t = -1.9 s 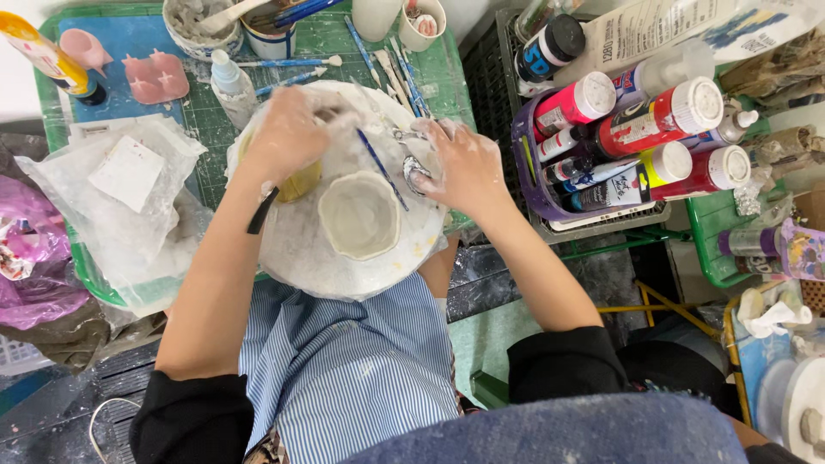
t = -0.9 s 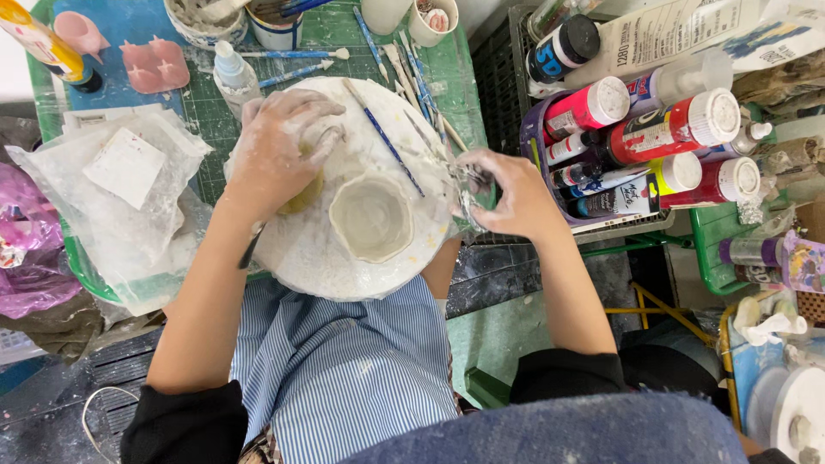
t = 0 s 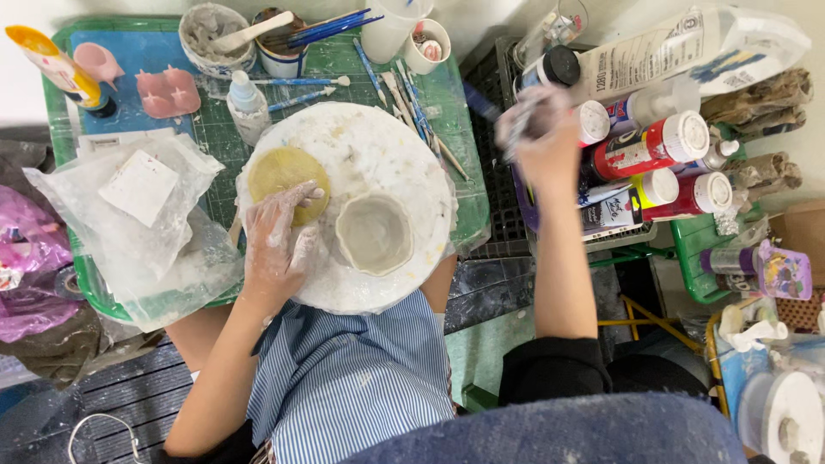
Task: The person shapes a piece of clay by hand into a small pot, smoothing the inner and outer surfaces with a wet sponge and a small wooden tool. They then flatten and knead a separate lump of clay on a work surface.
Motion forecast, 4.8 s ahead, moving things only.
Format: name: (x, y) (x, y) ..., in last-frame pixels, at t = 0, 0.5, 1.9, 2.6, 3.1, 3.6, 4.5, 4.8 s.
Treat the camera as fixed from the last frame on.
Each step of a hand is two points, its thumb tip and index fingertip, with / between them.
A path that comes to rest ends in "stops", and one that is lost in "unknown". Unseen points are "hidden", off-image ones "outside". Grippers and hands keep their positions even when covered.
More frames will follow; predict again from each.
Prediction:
metal scissors: (522, 122) outside (431, 227) (435, 222) (448, 214) (435, 211) stops
thin blue paintbrush: (482, 103) outside hidden hidden hidden hidden hidden hidden
left hand: (319, 225)/(317, 173) (327, 235)/(318, 188) (401, 265)/(344, 192) (399, 264)/(342, 194) (396, 266)/(343, 191) (388, 272)/(335, 192) (386, 270)/(342, 192) (386, 269)/(334, 189)
right hand: (500, 124)/(520, 97) outside (435, 256)/(443, 223) (442, 248)/(449, 217) (439, 251)/(457, 204) (449, 239)/(445, 200) (454, 232)/(445, 205) (457, 227)/(451, 195)

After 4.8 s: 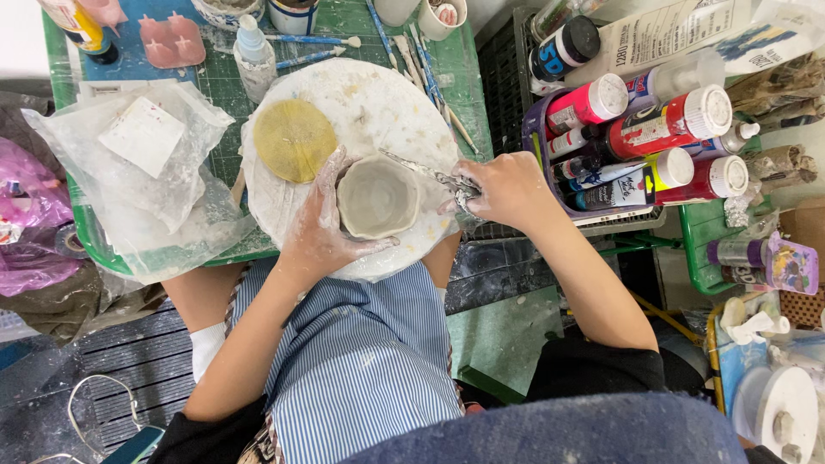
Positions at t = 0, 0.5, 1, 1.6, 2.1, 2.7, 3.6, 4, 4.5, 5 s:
small grey clay pot: (378, 197) (367, 198) (364, 198) (362, 198) (348, 193) (345, 191) (327, 168) (326, 159) (327, 151) (327, 152)
metal scissors: (443, 179) (444, 183) (432, 179) (430, 178) (444, 163) (404, 167) (408, 153) (400, 141) (407, 136) (409, 202)
left hand: (390, 241)/(340, 156) (367, 243)/(318, 140) (379, 248)/(330, 168) (374, 249)/(328, 165) (351, 245)/(312, 149) (370, 240)/(300, 147) (336, 238)/(253, 130) (352, 219)/(265, 136) (346, 211)/(267, 122) (351, 239)/(327, 181)
right hand: (464, 204)/(459, 170) (443, 220)/(452, 178) (445, 211)/(442, 174) (456, 196)/(440, 168) (440, 203)/(448, 159) (418, 198)/(417, 154) (415, 192)/(419, 149) (399, 188)/(410, 133) (436, 151)/(414, 124) (417, 202)/(424, 183)

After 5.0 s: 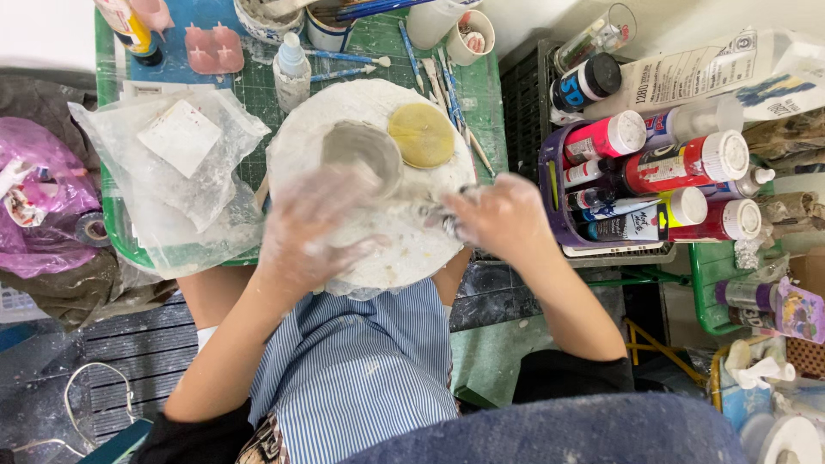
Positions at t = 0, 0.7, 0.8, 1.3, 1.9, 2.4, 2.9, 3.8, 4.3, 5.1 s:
small grey clay pot: (363, 157) (363, 157) (363, 157) (355, 159) (360, 167) (365, 183) (365, 183) (355, 184) (357, 178) (355, 177)
metal scissors: (436, 213) (418, 248) (423, 240) (446, 112) (381, 90) (455, 178) (450, 195) (427, 203) (422, 236) (422, 236)
left hand: (379, 244)/(364, 187) (345, 264)/(358, 244) (303, 248)/(327, 235) (313, 124)/(323, 99) (306, 153)/(318, 114) (299, 180)/(295, 166) (395, 277)/(412, 253) (337, 152)/(333, 134) (332, 149)/(330, 140) (326, 145)/(324, 137)
right hand: (443, 213)/(452, 196) (446, 260)/(430, 234) (447, 256)/(440, 227) (417, 136)/(429, 109) (371, 127)/(374, 88) (436, 196)/(457, 169) (443, 225)/(462, 181) (430, 218)/(452, 179) (354, 139)/(351, 127) (354, 138)/(353, 132)

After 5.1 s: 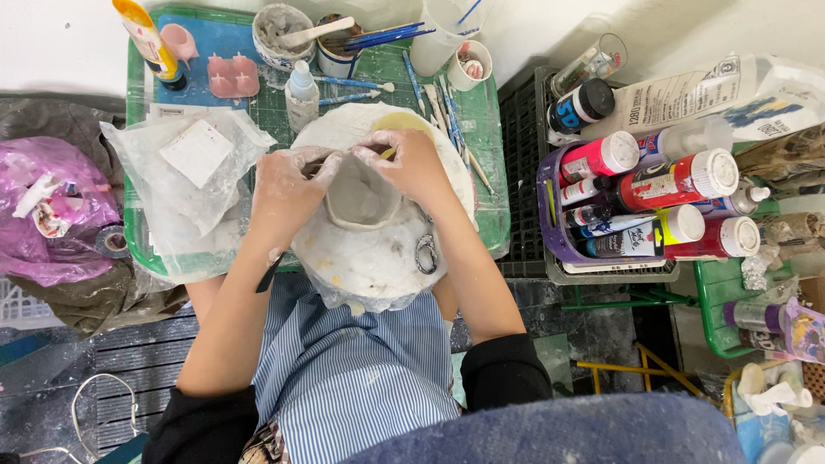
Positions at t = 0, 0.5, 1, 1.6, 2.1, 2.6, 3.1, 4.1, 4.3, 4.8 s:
left hand: (335, 160)/(334, 153) (317, 160)/(323, 143) (334, 191)/(323, 168) (330, 174)/(326, 163) (331, 166)/(327, 160) (331, 155)/(326, 147) (332, 162)/(329, 156) (335, 171)/(332, 163) (329, 166)/(324, 149) (333, 163)/(327, 159)
right hand: (361, 154)/(360, 149) (353, 161)/(345, 146) (344, 170)/(339, 159) (344, 162)/(340, 154) (346, 159)/(341, 150) (353, 161)/(346, 150) stops

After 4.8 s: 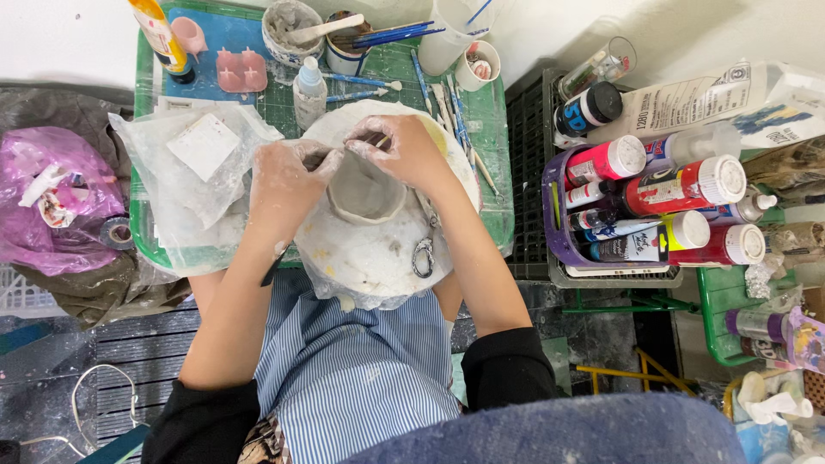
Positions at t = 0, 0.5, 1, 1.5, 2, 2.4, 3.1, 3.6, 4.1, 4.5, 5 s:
small grey clay pot: (366, 187) (366, 190) (361, 184) (350, 187) (349, 185) (351, 186) (350, 186) (360, 185) (370, 194) (367, 196) (373, 194)
left hand: (337, 156)/(332, 152) (328, 158)/(328, 153) (312, 174)/(313, 157) (303, 189)/(321, 162) (303, 210)/(319, 162) (313, 209)/(317, 162) (281, 211)/(298, 155) (368, 249)/(307, 157) (349, 213)/(303, 153) (308, 195)/(333, 167) (298, 198)/(325, 153)
right hand: (355, 148)/(353, 141) (346, 154)/(343, 141) (342, 156)/(340, 142) (363, 188)/(345, 148) (354, 214)/(330, 184) (357, 206)/(340, 169) (334, 230)/(342, 209) (418, 220)/(427, 184) (438, 199)/(426, 167) (446, 193)/(392, 162) (436, 211)/(420, 174)

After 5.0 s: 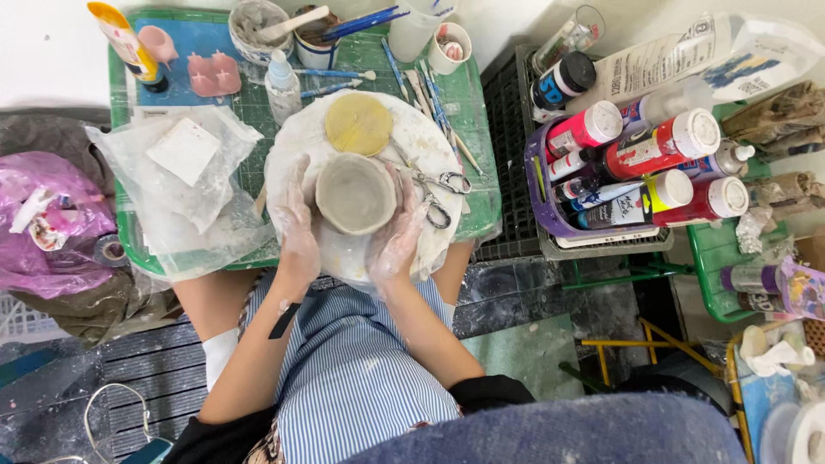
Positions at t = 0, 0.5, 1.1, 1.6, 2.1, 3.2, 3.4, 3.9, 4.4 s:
small grey clay pot: (355, 193) (357, 192) (352, 204) (341, 219) (347, 198) (368, 204) stops
left hand: (277, 204)/(302, 156) (322, 211)/(306, 157) (375, 245)/(317, 169) (368, 243)/(317, 179) (374, 238)/(288, 147) (369, 264)/(365, 224) (376, 256)/(352, 193) (384, 252)/(363, 193) (387, 252)/(357, 191)
right hand: (420, 204)/(401, 168) (426, 207)/(402, 167) (371, 202)/(342, 116) (300, 179)/(235, 168) (391, 223)/(406, 179) (403, 240)/(399, 210) (397, 246)/(407, 213) (389, 264)/(398, 231) (397, 272)/(403, 238)

